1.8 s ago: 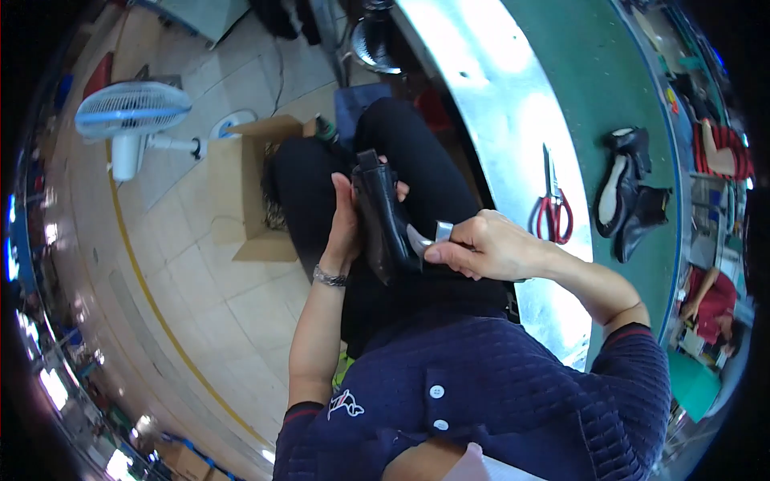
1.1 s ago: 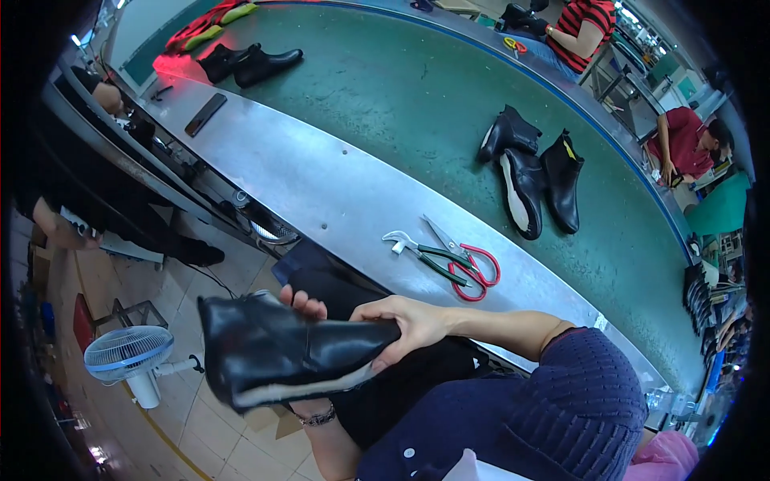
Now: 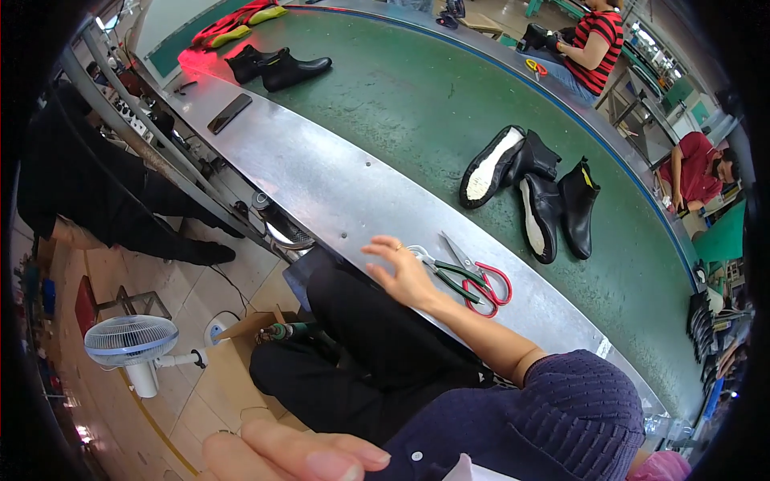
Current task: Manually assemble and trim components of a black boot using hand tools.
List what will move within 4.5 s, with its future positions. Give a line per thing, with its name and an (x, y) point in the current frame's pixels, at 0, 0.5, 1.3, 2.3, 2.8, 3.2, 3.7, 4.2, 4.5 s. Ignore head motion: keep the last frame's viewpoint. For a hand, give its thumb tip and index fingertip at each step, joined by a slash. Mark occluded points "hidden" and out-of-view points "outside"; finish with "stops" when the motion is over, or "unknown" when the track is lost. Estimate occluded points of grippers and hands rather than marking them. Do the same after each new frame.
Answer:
black ankle boot: (492, 166) (492, 166) (478, 147) stops
black ankle boot: (294, 71) (294, 71) (294, 71) (285, 71) (275, 88) (339, 199) (371, 222) (360, 195) (353, 166)
right hand: (372, 266)/(370, 248) (339, 357)/(330, 350) (467, 176)/(486, 151) (276, 82)/(279, 72) (308, 63)/(314, 67) (351, 159)/(340, 156) (393, 223)/(377, 167) (411, 257)/(387, 198) (417, 258)/(428, 235)

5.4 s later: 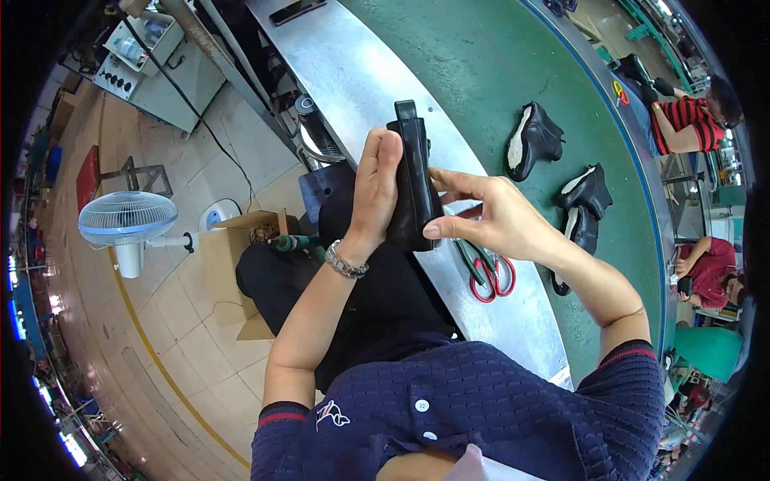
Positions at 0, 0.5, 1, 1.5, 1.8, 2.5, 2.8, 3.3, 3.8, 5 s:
black ankle boot: (411, 183) (411, 168) (430, 176) (368, 196) (304, 288) (296, 274) stops
green-handled lasting pliers: (472, 255) (472, 255) (472, 255) (472, 255) (472, 255) (472, 255) (448, 227) (417, 245) (273, 250) (246, 234)
left hand: (384, 134)/(410, 145) (394, 135)/(404, 122) (439, 151)/(420, 122) (338, 144)/(369, 150) (231, 232)/(265, 224) (243, 210)/(269, 211) (246, 234)/(248, 215) (252, 240)/(249, 218) (257, 234)/(260, 213) (262, 233)/(260, 215)
right hand: (432, 239)/(434, 179) (432, 220)/(433, 173) (447, 210)/(477, 211) (405, 254)/(398, 172) (335, 331)/(317, 255) (291, 304)/(304, 251) (435, 227)/(447, 199) (404, 223)/(402, 225) (278, 251)/(282, 219) (280, 233)/(241, 199)

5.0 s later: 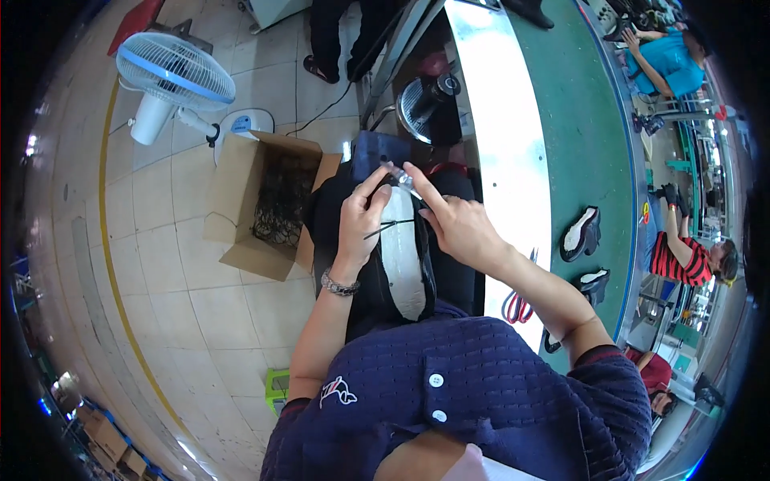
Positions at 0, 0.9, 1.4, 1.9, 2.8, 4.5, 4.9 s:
black ankle boot: (402, 247) (374, 245) (364, 240) (421, 272) (390, 257) (415, 281) (415, 280)
green-handled lasting pliers: (415, 192) (464, 229) (529, 249) (533, 252) (522, 240) (464, 320) (456, 308)
left hand: (389, 189)/(389, 169) (333, 218)/(344, 196) (370, 270)/(352, 240) (408, 291)/(388, 231) (394, 246)/(370, 224) (424, 252)/(412, 253) (424, 252)/(409, 256)
right hand: (431, 207)/(420, 154) (451, 243)/(464, 197) (497, 255)/(516, 234) (419, 326)/(441, 274) (500, 252)/(519, 235) (447, 308)/(443, 314) (441, 310)/(445, 294)

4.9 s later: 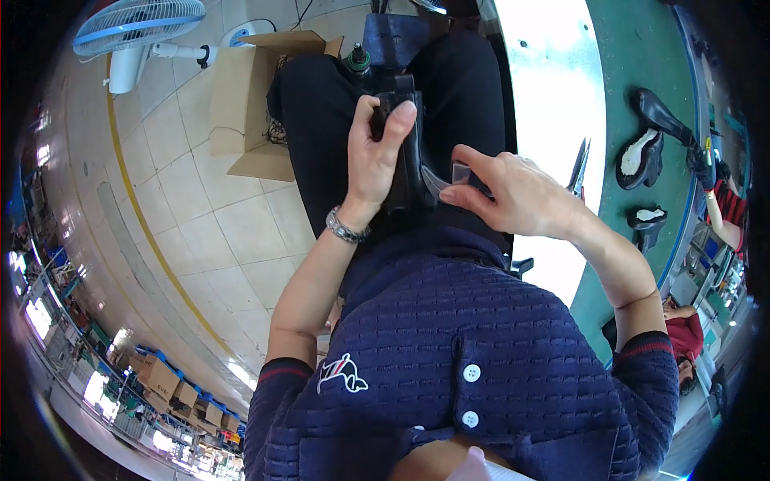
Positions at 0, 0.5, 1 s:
black ankle boot: (403, 150) (405, 144) (397, 134)
left hand: (410, 106)/(397, 119) (405, 96)/(395, 111) (394, 79)/(389, 100)
right hand: (443, 195)/(456, 176) (437, 170)/(450, 185) (430, 187)/(442, 185)

